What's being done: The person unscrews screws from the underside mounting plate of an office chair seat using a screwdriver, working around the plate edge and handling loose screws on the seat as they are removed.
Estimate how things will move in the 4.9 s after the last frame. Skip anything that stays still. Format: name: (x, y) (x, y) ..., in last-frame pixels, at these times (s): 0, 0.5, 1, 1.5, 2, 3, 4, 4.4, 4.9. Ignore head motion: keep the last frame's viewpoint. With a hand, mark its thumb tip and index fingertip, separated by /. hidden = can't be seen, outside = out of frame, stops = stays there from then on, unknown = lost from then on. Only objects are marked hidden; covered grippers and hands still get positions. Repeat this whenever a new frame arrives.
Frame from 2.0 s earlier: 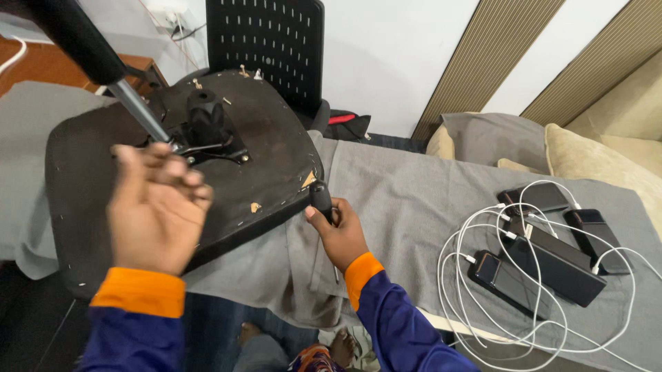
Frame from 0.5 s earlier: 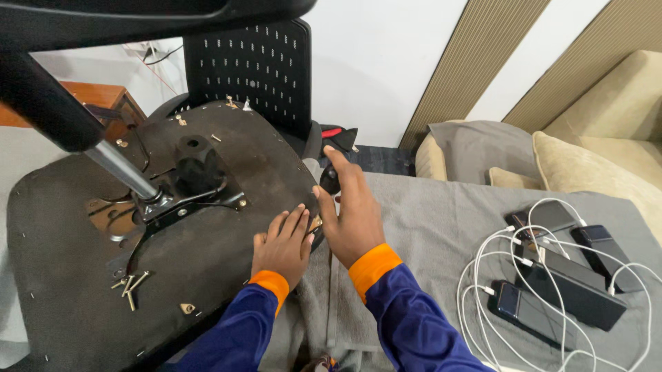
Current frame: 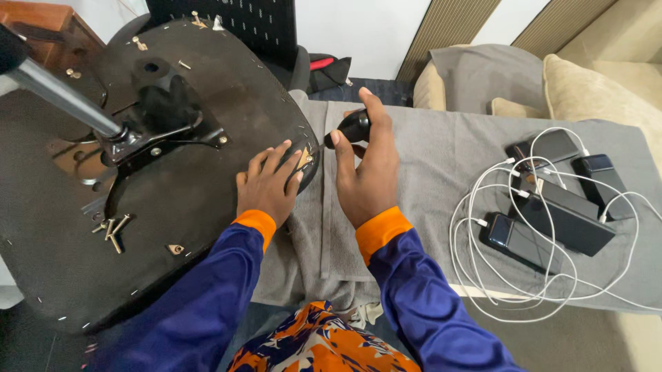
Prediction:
black-handled screwdriver: (349, 129) (339, 126) (294, 105) (278, 97) (305, 107) (272, 101) (293, 133) (305, 126) (316, 103)
right hand: (336, 135)/(362, 90) (327, 134)/(347, 87) (271, 112)/(283, 77) (261, 90)/(253, 63) (272, 72)/(301, 54) (259, 103)/(247, 56) (271, 129)/(273, 101) (291, 123)/(291, 98) (313, 104)/(309, 72)

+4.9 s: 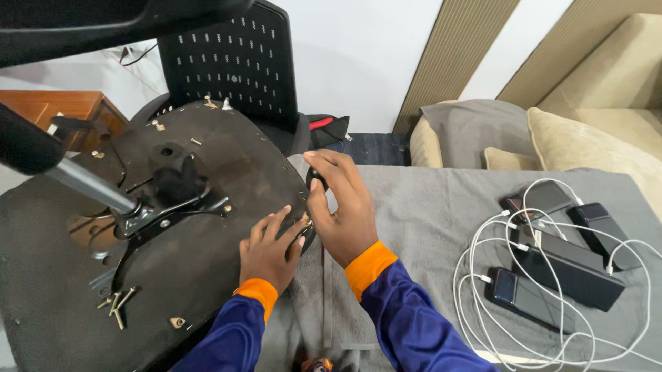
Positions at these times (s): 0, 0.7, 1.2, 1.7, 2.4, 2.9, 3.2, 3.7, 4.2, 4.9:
black-handled screwdriver: (314, 183) (308, 178) (288, 200) (297, 199) (319, 195) (296, 197) (305, 186) (300, 178) (298, 175) (283, 198)
left hand: (302, 242)/(304, 220) (305, 246)/(304, 225) (298, 250)/(291, 224) (297, 247)/(290, 221) (315, 213)/(317, 189) (323, 217)/(318, 195) (317, 207)/(307, 199) (313, 196)/(314, 188) (310, 199)/(297, 172) (310, 198)/(307, 182)
right hand: (312, 183)/(307, 158) (302, 184)/(304, 157) (267, 200)/(271, 177) (278, 199)/(277, 178) (295, 221)/(291, 180) (283, 196)/(288, 153) (298, 196)/(297, 160) (292, 190)/(293, 148) (296, 186)/(292, 149) (267, 221)/(266, 180)

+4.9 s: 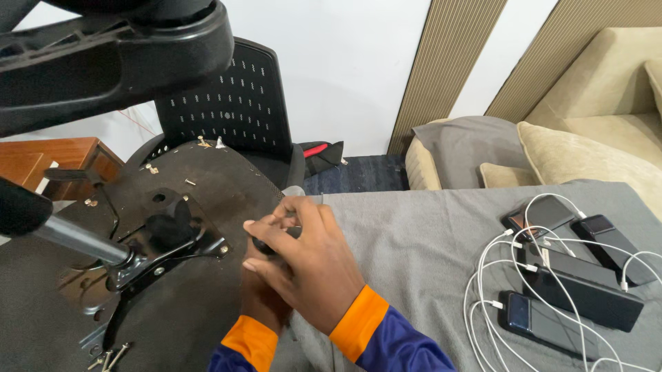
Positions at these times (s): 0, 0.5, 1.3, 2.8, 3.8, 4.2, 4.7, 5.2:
black-handled screwdriver: (271, 242) (282, 244) (282, 249) (301, 230) (305, 221) (302, 221) (304, 225) (298, 214)
left hand: (301, 236)/(298, 219) (308, 254)/(295, 238) (300, 253)/(293, 230) (315, 264)/(305, 236) (316, 263)/(305, 232) (316, 265)/(308, 237) (314, 268)/(310, 242) (318, 262)/(299, 226)
right hand: (255, 267)/(253, 225) (257, 266)/(247, 240) (269, 263)/(269, 232) (284, 251)/(276, 221) (290, 246)/(278, 211) (288, 246)/(278, 215) (284, 246)/(278, 207) (293, 245)/(284, 203)

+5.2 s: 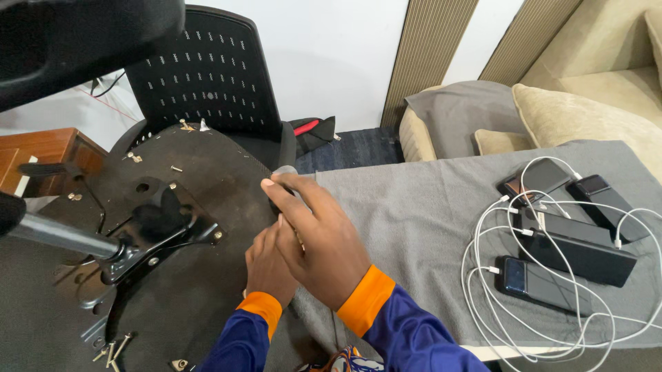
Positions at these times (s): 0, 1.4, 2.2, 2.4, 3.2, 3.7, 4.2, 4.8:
black-handled screwdriver: (283, 196) (289, 190) (283, 199) (277, 201) (274, 204) (268, 225) (270, 195) (275, 181)
left hand: (313, 244)/(291, 209) (317, 245)/(299, 210) (278, 211)/(291, 192) (297, 221)/(302, 204) (287, 212)/(284, 198) (283, 202)/(301, 194) (299, 197)/(283, 174) (290, 196)/(276, 172)
right hand: (281, 229)/(267, 186) (277, 211)/(264, 177) (271, 222)/(255, 190) (265, 222)/(251, 196) (261, 226)/(247, 199) (240, 229)/(257, 215) (258, 185)/(268, 169) (247, 207)/(251, 173)

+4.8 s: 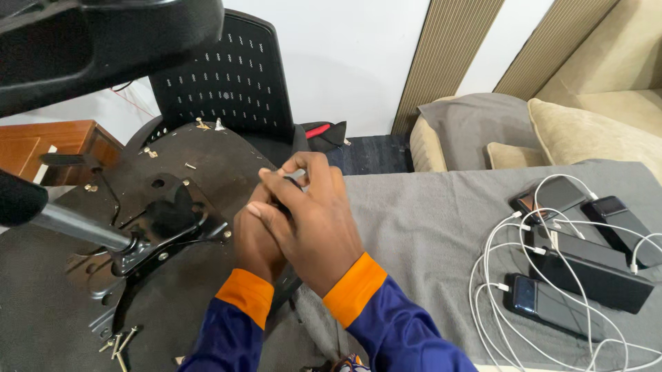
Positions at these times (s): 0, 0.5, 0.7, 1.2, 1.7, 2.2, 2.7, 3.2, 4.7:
black-handled screwdriver: (291, 186) (291, 196) (285, 200) (275, 207) (274, 217) (277, 209) (279, 202) (282, 194) (283, 189)
left hand: (302, 201)/(289, 177) (300, 217)/(290, 199) (303, 213)/(308, 201) (294, 211)/(300, 195) (310, 219)/(296, 194) (309, 208)/(299, 201) (297, 208)/(279, 185) (302, 199)/(292, 191) (307, 208)/(299, 186)
right hand: (261, 210)/(268, 177) (260, 221)/(263, 180) (258, 216)/(249, 182) (255, 225)/(237, 197) (253, 226)/(257, 194) (255, 225)/(254, 190) (262, 226)/(247, 195) (265, 210)/(257, 182) (271, 191)/(274, 155)

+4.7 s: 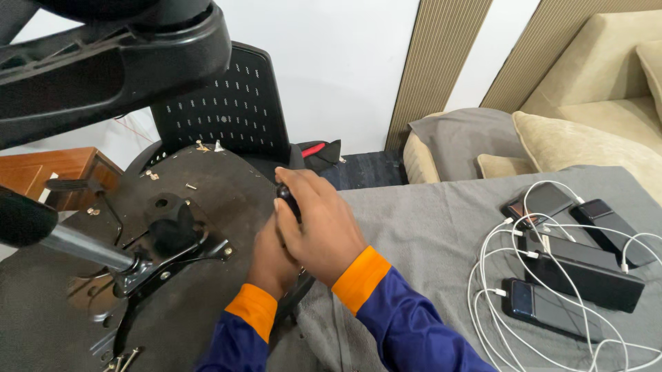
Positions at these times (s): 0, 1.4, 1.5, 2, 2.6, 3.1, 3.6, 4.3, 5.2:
black-handled screwdriver: (287, 199) (284, 210) (289, 210) (296, 208) (378, 211) (382, 314) stops
left hand: (309, 218)/(301, 198) (315, 213)/(303, 195) (266, 209)/(292, 197) (317, 224)/(304, 215) (312, 264)/(312, 248) (318, 256)/(313, 250) (319, 253)/(306, 251) (325, 256)/(310, 255) (325, 259)/(309, 257)
right hand: (276, 202)/(278, 169) (274, 213)/(272, 175) (269, 218)/(276, 176) (279, 218)/(283, 181) (389, 179)/(384, 156) (362, 269)/(355, 271) (362, 268)/(356, 270) (356, 260)/(355, 268) (357, 264)/(356, 273)

